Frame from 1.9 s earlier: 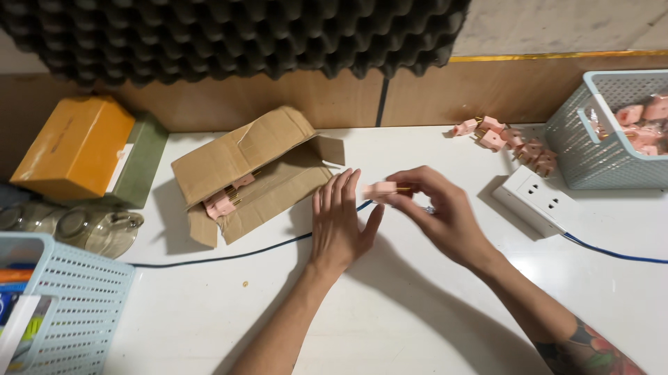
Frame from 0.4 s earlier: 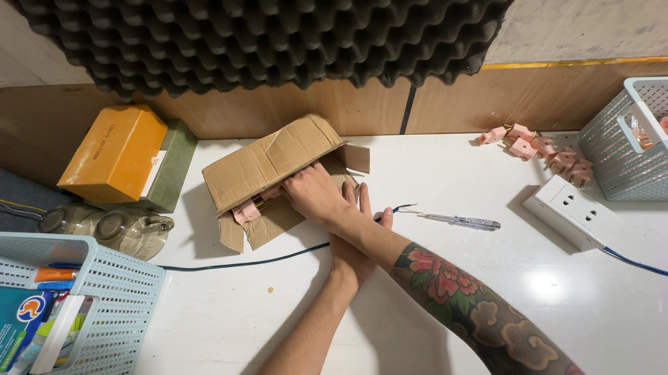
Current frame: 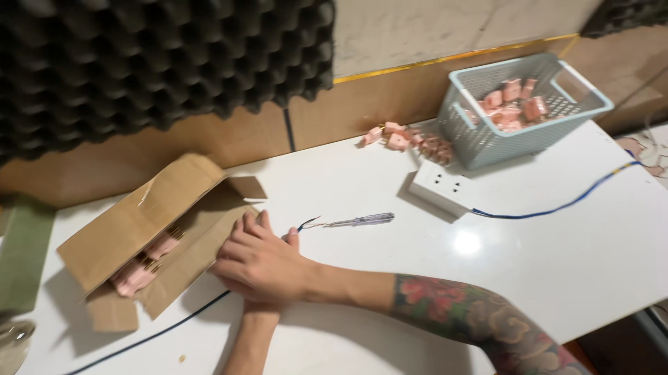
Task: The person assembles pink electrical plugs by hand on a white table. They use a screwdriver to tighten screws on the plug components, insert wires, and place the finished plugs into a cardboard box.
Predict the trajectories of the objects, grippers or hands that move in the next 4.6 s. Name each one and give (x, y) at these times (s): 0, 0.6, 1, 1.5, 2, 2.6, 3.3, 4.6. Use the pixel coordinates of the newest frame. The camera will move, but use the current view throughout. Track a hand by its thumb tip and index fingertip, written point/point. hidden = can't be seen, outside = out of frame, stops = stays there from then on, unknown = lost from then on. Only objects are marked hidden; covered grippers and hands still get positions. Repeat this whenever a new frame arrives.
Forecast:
pink two-pin plug: (373, 135) (373, 135) (373, 135) (367, 142) (366, 145) (339, 241) (345, 245) (366, 263)
clear-handled screwdriver: (360, 221) (360, 221) (360, 221) (360, 221) (360, 221) (355, 225) (392, 207) (395, 250)
left hand: (295, 235)/(265, 213) (311, 227)/(304, 219) (313, 229)/(309, 232) (313, 239)/(309, 230) (315, 237)/(310, 228) (338, 249)/(335, 228) (343, 249)/(344, 239) (372, 268)/(363, 262)
right hand: (220, 265)/(232, 256) (371, 264)/(357, 260) (372, 259)/(358, 255) (372, 143)/(364, 134) (369, 151)/(371, 148) (367, 239)/(368, 222) (391, 210)/(396, 205) (392, 249)/(395, 219)

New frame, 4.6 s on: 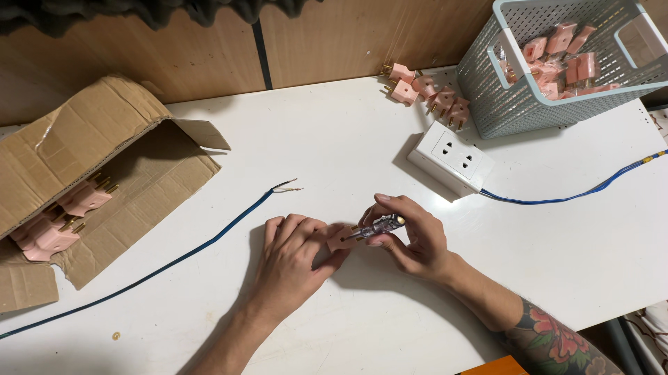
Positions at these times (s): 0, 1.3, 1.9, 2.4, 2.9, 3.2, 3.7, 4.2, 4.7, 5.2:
pink two-pin plug: (339, 237) (335, 237) (336, 236) (336, 236) (336, 227) (340, 224) (333, 228) (336, 228) (337, 229) (342, 224)
clear-handled screwdriver: (375, 228) (362, 228) (363, 228) (363, 233) (362, 240) (352, 237) (350, 237) (356, 232) (363, 230) (362, 228)
left hand: (344, 248)/(334, 241) (341, 244)/(343, 237) (344, 245)/(345, 228) (346, 249)/(343, 227) (344, 248)/(345, 229) (345, 244)/(341, 224) (344, 251)/(341, 228) (343, 246)/(339, 233) (347, 242)/(346, 227) (344, 245)/(346, 229)
right hand: (372, 235)/(380, 201) (374, 227)/(350, 219) (374, 232)/(364, 214) (367, 238)/(362, 223) (367, 238)/(363, 224) (368, 231)/(358, 216) (352, 238)/(354, 214) (365, 230)/(352, 215) (373, 231)/(363, 210) (375, 229)/(364, 206)

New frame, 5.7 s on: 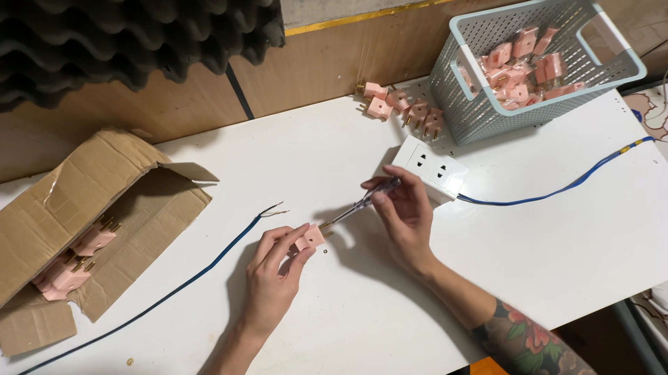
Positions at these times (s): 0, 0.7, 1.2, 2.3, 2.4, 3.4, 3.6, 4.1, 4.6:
pink two-pin plug: (310, 239) (300, 232) (269, 221) stops
clear-handled screwdriver: (364, 202) (359, 214) (352, 220) (356, 221) (356, 221) (348, 212) (345, 213) (344, 219) (344, 230)
small dark screw: hidden hidden (308, 232) (308, 232) (308, 232) (300, 226) (296, 228) (294, 240) (303, 248)
tiny metal nut: (325, 251) (325, 251) (322, 247) (323, 244) (324, 243) hidden hidden (308, 230) (308, 230)
left hand: (308, 250)/(308, 230) (292, 241)/(293, 225) (270, 233)/(261, 219) (269, 233)/(264, 220) (269, 233)/(264, 219) (277, 232)/(265, 218) stops
right hand: (378, 196)/(386, 171) (365, 208)/(372, 188) (354, 220)/(361, 202) (363, 217)/(372, 202) (363, 217)/(372, 202) (359, 212)/(366, 199) (356, 215)/(363, 201) (353, 223)/(361, 208) (350, 231)/(356, 216)

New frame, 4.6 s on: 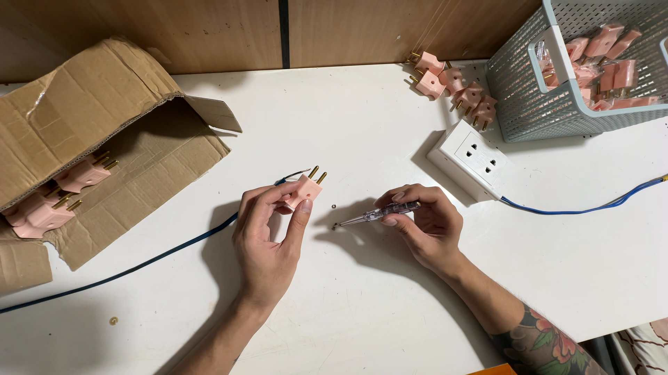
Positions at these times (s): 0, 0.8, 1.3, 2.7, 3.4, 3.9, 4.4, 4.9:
pink two-pin plug: (305, 191) (305, 191) (333, 209) (357, 244) (322, 207) (348, 239) (351, 248) (352, 252)
clear-handled screwdriver: (380, 214) (386, 195) (406, 188) (347, 300) (401, 230) (405, 188) (407, 194) (403, 231)
pink plug cover: hidden hidden hidden hidden (350, 249) (378, 185) (369, 184) (369, 184)
small dark screw: (335, 226) (335, 201) hidden (336, 201) stops
left hand: (307, 202)/(297, 186) (307, 202)/(298, 185) (332, 221)/(326, 202) (348, 248)/(357, 233) (317, 216)/(327, 205) (350, 237)/(353, 227) (352, 238)/(344, 240) (354, 261)/(355, 245)
right hand: (386, 216)/(398, 201) (397, 196)/(409, 184) (415, 190)/(431, 179) (345, 329)/(331, 336) (396, 232)/(401, 214) (406, 195)/(413, 182) (408, 202)/(418, 189) (406, 236)/(410, 200)

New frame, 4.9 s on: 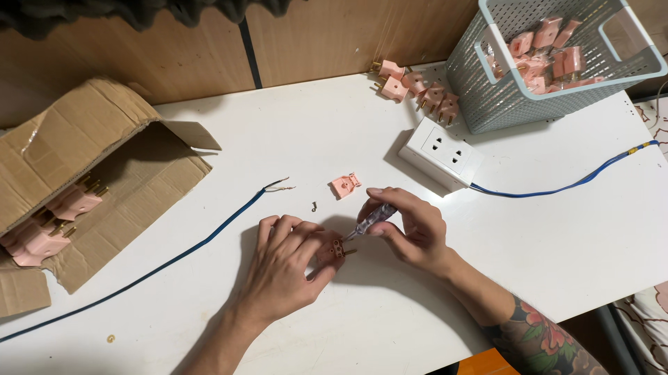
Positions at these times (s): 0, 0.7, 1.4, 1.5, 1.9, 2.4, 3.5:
clear-handled screwdriver: (369, 221) (361, 232) (357, 243) (355, 245) (355, 243) (358, 246) (379, 212)
left hand: (333, 258)/(333, 242) (336, 253)/(330, 245) (339, 250)/(328, 244) (339, 251)/(330, 244) (338, 254)/(338, 247) (335, 259)/(337, 244) (301, 219)/(292, 202)
right hand: (374, 226)/(373, 192) (376, 236)/(363, 214) (372, 248)/(372, 234) (374, 251)/(362, 241) (372, 255)/(356, 237) (364, 254)/(359, 226) (388, 215)/(392, 184)

